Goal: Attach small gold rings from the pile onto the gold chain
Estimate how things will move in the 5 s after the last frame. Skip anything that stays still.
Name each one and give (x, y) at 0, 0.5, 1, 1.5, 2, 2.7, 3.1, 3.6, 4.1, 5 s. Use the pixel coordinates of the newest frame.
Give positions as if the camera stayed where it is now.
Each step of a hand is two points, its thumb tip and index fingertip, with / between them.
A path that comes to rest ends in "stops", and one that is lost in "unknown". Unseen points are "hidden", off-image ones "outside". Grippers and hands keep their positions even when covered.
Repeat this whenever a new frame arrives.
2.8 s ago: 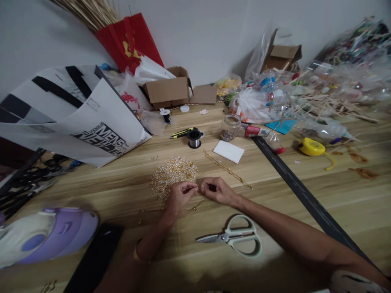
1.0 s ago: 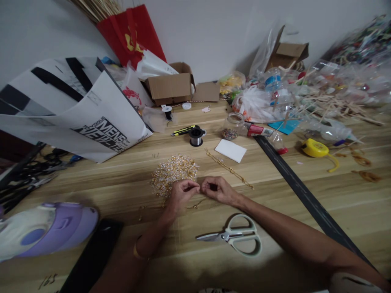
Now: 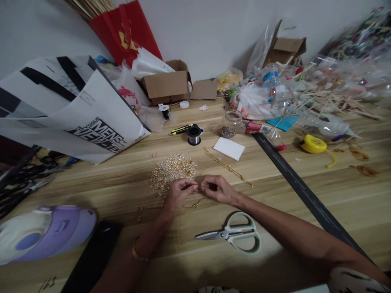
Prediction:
left hand: (199, 187)/(197, 186) (199, 188)/(197, 186) (199, 188)/(198, 186) (199, 189)/(197, 188) (199, 190)/(198, 188) (198, 187)/(198, 189) (198, 186)/(198, 188) (196, 185)/(198, 186) (194, 187)/(194, 195) (198, 192)/(196, 197)
right hand: (202, 190)/(204, 193) (202, 190)/(203, 193) (201, 190)/(204, 193) (201, 191)/(204, 193) (201, 191)/(203, 193) (200, 190)/(202, 192) (199, 191)/(200, 190) (200, 189)/(201, 191) (200, 192)/(199, 193) (201, 198)/(195, 198)

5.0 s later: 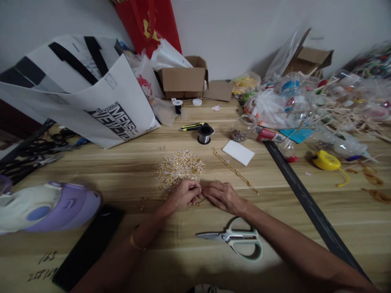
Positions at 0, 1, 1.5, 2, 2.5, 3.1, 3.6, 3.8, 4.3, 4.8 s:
right hand: (207, 197)/(201, 196) (208, 190)/(205, 192) (207, 193)/(204, 193) (207, 191)/(206, 192) stops

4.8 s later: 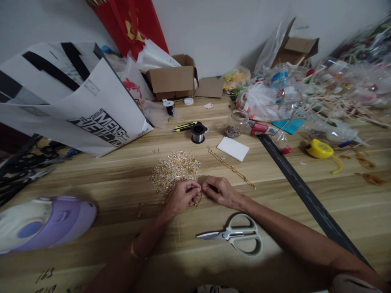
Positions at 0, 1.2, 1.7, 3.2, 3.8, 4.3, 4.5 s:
left hand: (203, 189)/(201, 191) (204, 188)/(201, 196) (205, 190)/(201, 194) (199, 186)/(199, 187) (199, 187)/(200, 190) (196, 186)/(197, 187) (189, 178)/(189, 181)
right hand: (205, 189)/(205, 192) (204, 189)/(205, 193) (202, 194)/(198, 186) (204, 187)/(202, 183) (204, 188)/(203, 189) (205, 186)/(205, 189) (205, 184)/(206, 187)

